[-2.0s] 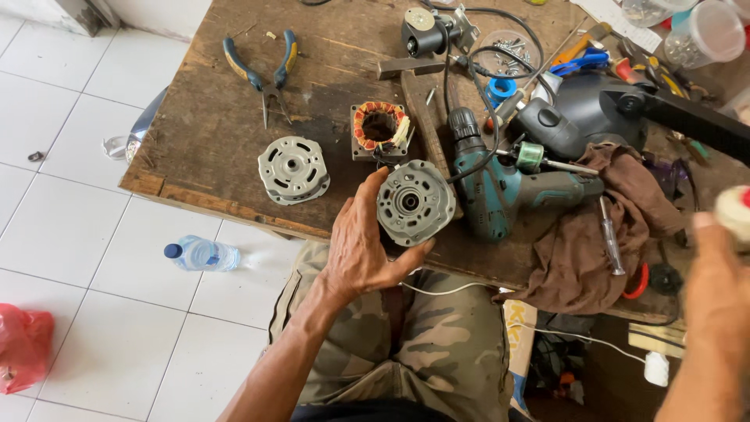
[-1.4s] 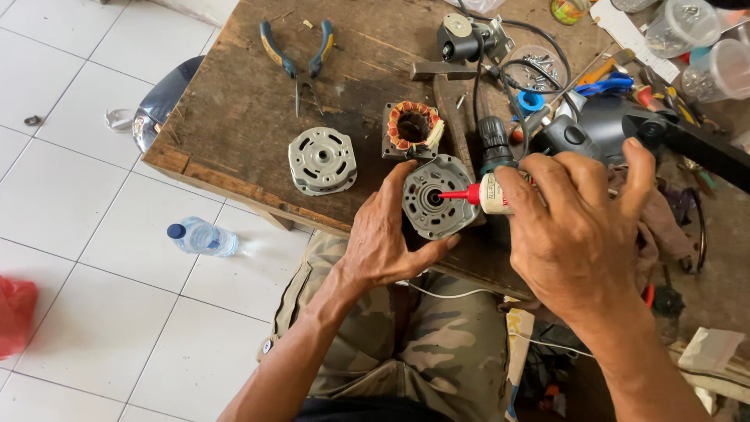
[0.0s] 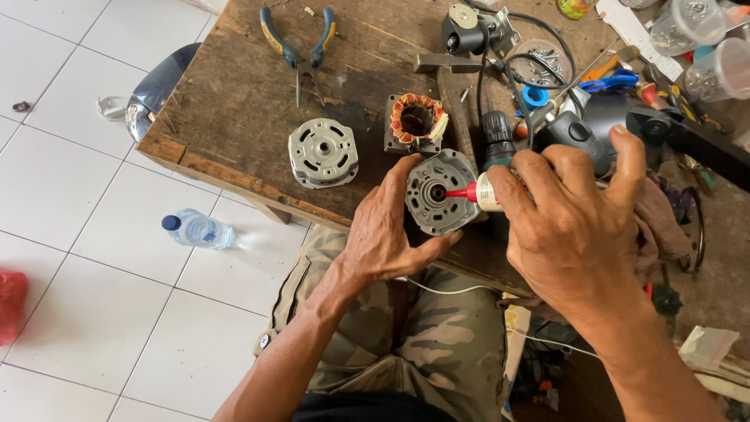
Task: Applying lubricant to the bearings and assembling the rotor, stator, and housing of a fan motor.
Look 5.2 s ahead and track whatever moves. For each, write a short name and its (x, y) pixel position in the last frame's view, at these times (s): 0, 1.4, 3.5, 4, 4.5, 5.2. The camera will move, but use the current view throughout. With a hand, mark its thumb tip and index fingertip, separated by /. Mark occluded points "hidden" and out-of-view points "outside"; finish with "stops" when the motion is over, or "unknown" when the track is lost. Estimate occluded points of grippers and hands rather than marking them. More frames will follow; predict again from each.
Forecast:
white oil bottle with red nozzle: (495, 192) (490, 189) (745, 267) (748, 266) stops
grey metal motor housing with bearing: (442, 193) (443, 194) (452, 209) stops
left hand: (455, 242)/(420, 164) (456, 243)/(418, 163) (468, 293)/(396, 182) (457, 373)/(464, 388) (402, 219)/(398, 205) (418, 198)/(419, 209)
right hand: (534, 184)/(505, 181) (534, 186)/(506, 181) (732, 263)/(749, 270) unknown

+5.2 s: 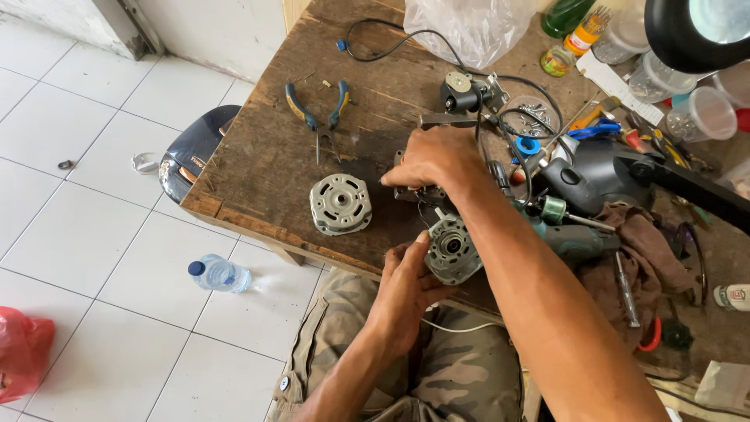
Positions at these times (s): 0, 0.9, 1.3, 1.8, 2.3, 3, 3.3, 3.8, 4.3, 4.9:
grey metal motor housing with bearing: (452, 249) (449, 244) (438, 235) (447, 222) (450, 220) (448, 221) (450, 219) (444, 221) (443, 219) (436, 219)
stator with copper windings: (415, 178) (440, 145) (419, 147) (402, 151) stops
green rotor with steel shaft: (554, 210) (554, 210) (554, 210) (554, 210) (548, 207) (568, 208) (566, 204) (581, 209) (481, 227) (446, 218)
left hand: (425, 242)/(426, 250) (417, 220)/(430, 236) (414, 212)/(417, 231) (416, 230)/(409, 209) (464, 268)/(416, 199) (454, 262)/(417, 201) (462, 266)/(411, 197) (461, 267)/(408, 200) (462, 264)/(413, 200) (460, 260)/(417, 199)
right hand: (384, 183)/(422, 168) (429, 133)/(445, 123) (402, 145)/(424, 137) (447, 141)/(463, 127) (589, 229)/(592, 226) (613, 208)/(622, 216) (592, 191)/(597, 194) (606, 214)/(609, 209) (500, 237)/(504, 233) (452, 222)/(457, 215)

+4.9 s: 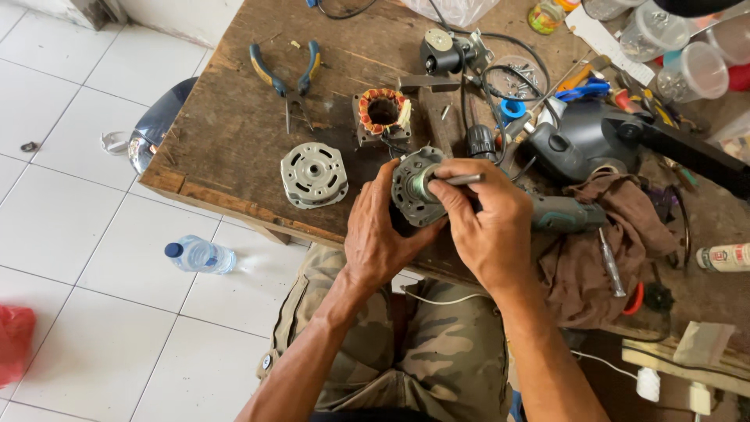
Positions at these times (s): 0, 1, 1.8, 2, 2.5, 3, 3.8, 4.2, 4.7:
green rotor with steel shaft: (428, 184) (437, 168) (431, 171) stops
left hand: (445, 231)/(399, 167) (451, 226)/(391, 157) (452, 228)/(395, 149) (451, 227)/(399, 155) stops
right hand: (434, 189)/(439, 181) (456, 162)/(458, 163) (443, 161)/(448, 162) (446, 159)/(448, 161) (441, 159)/(444, 162) (440, 157)/(445, 160) (439, 158)/(443, 161) (440, 157)/(445, 162) (461, 145)/(469, 155)

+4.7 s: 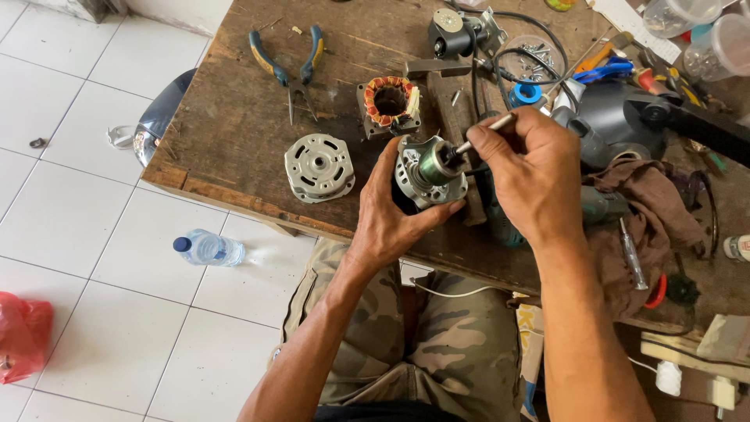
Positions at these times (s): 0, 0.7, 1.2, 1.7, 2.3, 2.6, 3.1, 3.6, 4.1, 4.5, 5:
green rotor with steel shaft: (441, 162) (442, 161) (459, 154) (456, 157) (443, 157) (450, 154) (444, 160) (440, 162) (438, 162) (446, 157) (440, 162)
right hand: (475, 130)/(484, 141) (465, 133)/(470, 145) (493, 120)/(494, 128) (477, 124)/(490, 149) (464, 133)/(470, 143) (466, 124)/(480, 141) (463, 119)/(495, 161) (459, 131)/(479, 150) (460, 132)/(480, 149) (472, 136)/(473, 130) (474, 139)/(470, 140)

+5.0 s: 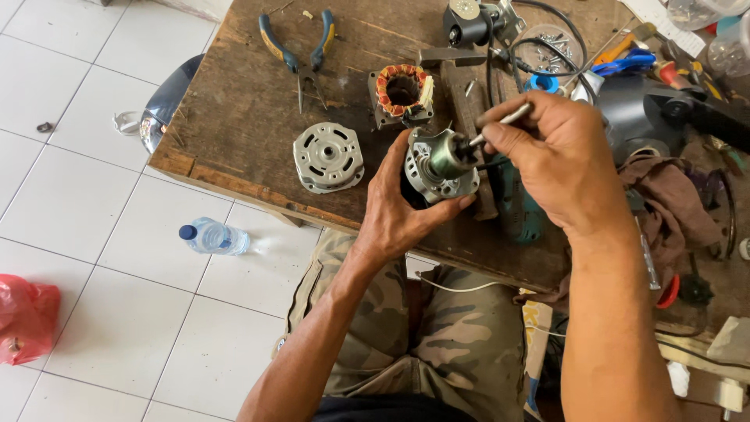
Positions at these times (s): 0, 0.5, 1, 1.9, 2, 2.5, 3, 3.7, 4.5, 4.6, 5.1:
green rotor with steel shaft: (452, 155) (457, 154) (458, 149) (477, 136) (470, 139) (454, 153) (457, 151) stops
right hand: (488, 132)/(485, 133) (493, 112)/(525, 151) (494, 113)/(505, 129) (519, 91)/(528, 103) (521, 93)/(523, 102) (495, 107)/(532, 153) (502, 122)/(504, 118) (497, 121)/(502, 132) (504, 116)/(517, 128) (502, 121)/(505, 123) (489, 122)/(509, 134)

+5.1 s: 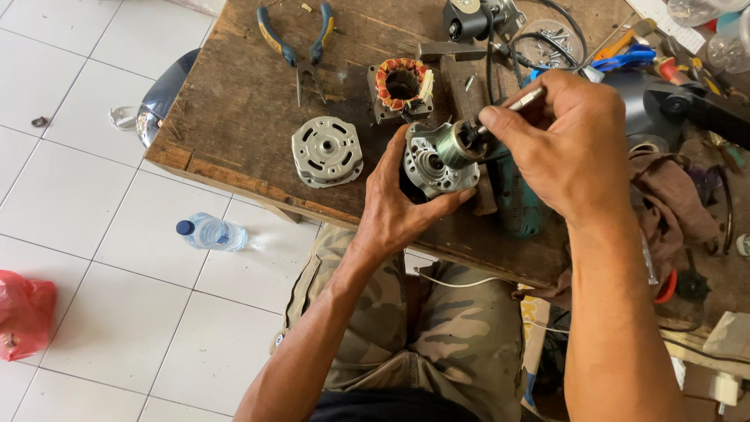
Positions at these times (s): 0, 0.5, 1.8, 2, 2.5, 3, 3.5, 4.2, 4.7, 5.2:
green rotor with steel shaft: (459, 143) (464, 149) (442, 229) (420, 238) (483, 275) (544, 286) (559, 279) (556, 285) (510, 278) (500, 252)
brown cloth rag: (666, 209) (666, 209) (666, 209) (666, 209) (666, 209) (706, 234) (712, 238) (688, 236) (667, 238) (665, 240)
left hand: (465, 199)/(419, 132) (466, 201)/(425, 130) (452, 241)/(467, 231) (444, 257)/(430, 222) (508, 301)/(489, 270) (576, 316)/(553, 284) (562, 306)/(557, 255) (579, 307)/(558, 304) (521, 293)/(514, 270) (519, 277)/(511, 256)
right hand: (488, 116)/(507, 127) (493, 121)/(504, 128) (461, 305)/(464, 278) (507, 298)/(513, 284) (553, 297)/(559, 307) (563, 292)/(572, 275) (572, 267)/(571, 261) (576, 265)/(560, 251) (611, 277)/(645, 260) (524, 302)/(522, 284)

